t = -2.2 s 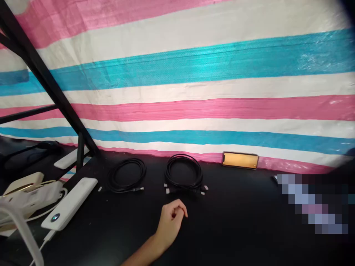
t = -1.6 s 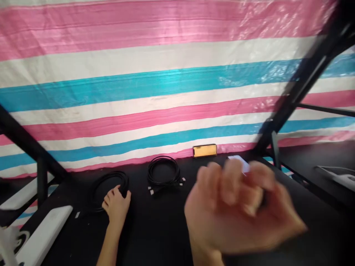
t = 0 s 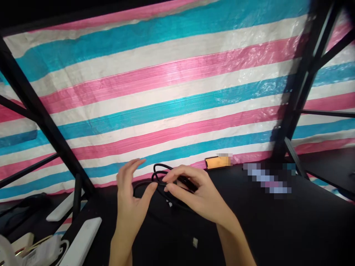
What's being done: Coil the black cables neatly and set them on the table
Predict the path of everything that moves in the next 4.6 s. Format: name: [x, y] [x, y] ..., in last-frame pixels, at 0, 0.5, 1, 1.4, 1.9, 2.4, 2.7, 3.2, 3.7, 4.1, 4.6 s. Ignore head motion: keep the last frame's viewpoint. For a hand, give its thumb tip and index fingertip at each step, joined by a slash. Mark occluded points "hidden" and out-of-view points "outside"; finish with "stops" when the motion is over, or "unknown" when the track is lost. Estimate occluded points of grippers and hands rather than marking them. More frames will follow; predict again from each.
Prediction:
black HDMI cable: [169, 186] [165, 195] [159, 189] [160, 165] [162, 173] [180, 179] [176, 184] [176, 192] [170, 189] [170, 192] [166, 184]
left hand: [152, 179]/[148, 164] [141, 186]/[155, 185] [104, 208]/[104, 213] [101, 171]/[98, 170] [104, 168]/[105, 174] unknown
right hand: [168, 185]/[163, 180] [170, 170]/[164, 163] [178, 170]/[174, 165] [213, 145]/[220, 148] [228, 146]/[240, 148] [222, 146]/[223, 143] [217, 153]/[218, 147] [179, 167]/[178, 169] [193, 160]/[191, 156] [179, 165]/[176, 163] [196, 159]/[192, 152]

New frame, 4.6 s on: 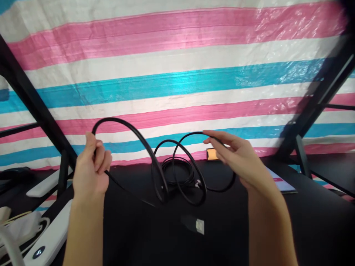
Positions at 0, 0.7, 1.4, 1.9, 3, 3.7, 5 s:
black HDMI cable: [172, 164] [168, 154] [184, 173] [189, 159] [194, 156] [195, 190] [178, 187]
left hand: [93, 131]/[99, 147] [66, 131]/[81, 147] [105, 135]/[114, 153] [100, 139]/[104, 143] [99, 142]/[106, 154] [138, 175]/[136, 188] [138, 178]/[142, 187]
right hand: [210, 140]/[203, 132] [240, 126]/[231, 129] [201, 143]/[180, 145] [228, 134]/[217, 138] [322, 126]/[303, 153] [237, 150]/[233, 162] [174, 171]/[177, 177]

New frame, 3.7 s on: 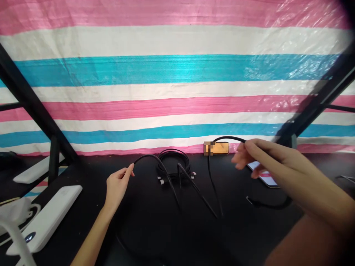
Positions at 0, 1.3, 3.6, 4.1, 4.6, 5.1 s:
black HDMI cable: [194, 183] [176, 179] hidden [184, 161] [182, 166] [176, 162]
right hand: [245, 144]/[237, 157] [175, 164]/[177, 169] unknown

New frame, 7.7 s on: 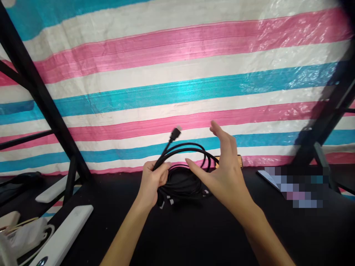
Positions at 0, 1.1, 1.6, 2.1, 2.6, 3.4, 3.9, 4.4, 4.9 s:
black HDMI cable: [183, 166] [189, 181] [183, 193] [184, 172] [192, 166] [168, 169] [163, 169] [176, 166] [190, 158]
left hand: [173, 163]/[157, 180] [179, 163]/[164, 179] [180, 167]/[162, 182] [165, 162]/[148, 180] [179, 164]/[170, 188] [155, 149]/[156, 179] [166, 151]/[183, 176] [178, 156]/[189, 156] [161, 153]/[154, 157]
right hand: [191, 157]/[206, 125] [193, 151]/[191, 159] [179, 164]/[179, 173] [198, 148]/[213, 166] [211, 143]/[226, 160] [187, 172]/[189, 163] [167, 201]/[162, 194] [183, 157]/[198, 179] [201, 150]/[214, 174]

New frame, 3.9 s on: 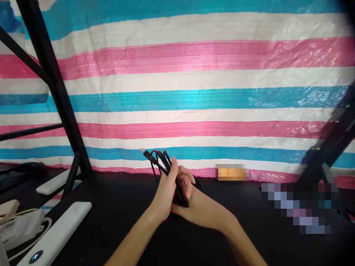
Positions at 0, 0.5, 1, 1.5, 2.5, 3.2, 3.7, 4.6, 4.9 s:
black HDMI cable: [169, 174] [183, 171] [198, 165] [187, 167] [184, 173] [175, 184] [186, 167] [192, 166] [199, 158]
left hand: [174, 156]/[190, 182] [186, 162]/[196, 163] [169, 157]/[161, 161] [169, 155]/[168, 171] [172, 158]/[170, 158] [167, 161]/[173, 154] [167, 153]/[169, 158] [171, 156]/[172, 163] [155, 147]/[170, 160]
right hand: [170, 207]/[166, 199] [191, 164]/[204, 188] [210, 159]/[221, 184] [204, 155]/[208, 172] [195, 159]/[189, 156] [185, 166]/[178, 167] [207, 153]/[197, 152] [208, 155]/[214, 169] [194, 169]/[208, 180]

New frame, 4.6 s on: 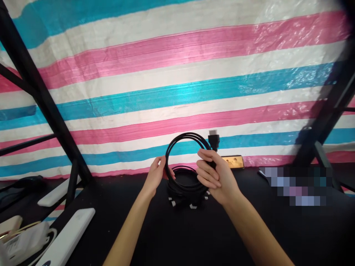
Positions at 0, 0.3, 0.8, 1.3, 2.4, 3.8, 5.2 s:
black HDMI cable: [187, 161] [192, 152] [167, 171] [170, 167] [165, 174] [189, 165] [178, 163]
left hand: [166, 154]/[168, 160] [149, 146]/[166, 157] [150, 149]/[162, 154] [152, 148]/[164, 158] [153, 153]/[139, 182] [175, 160]/[164, 173] [161, 158]/[152, 174]
right hand: [200, 148]/[208, 161] [188, 163]/[203, 173] [173, 192]/[181, 198] [171, 193]/[176, 200] [180, 163]/[178, 156] [209, 142]/[216, 161] [189, 154]/[193, 165]

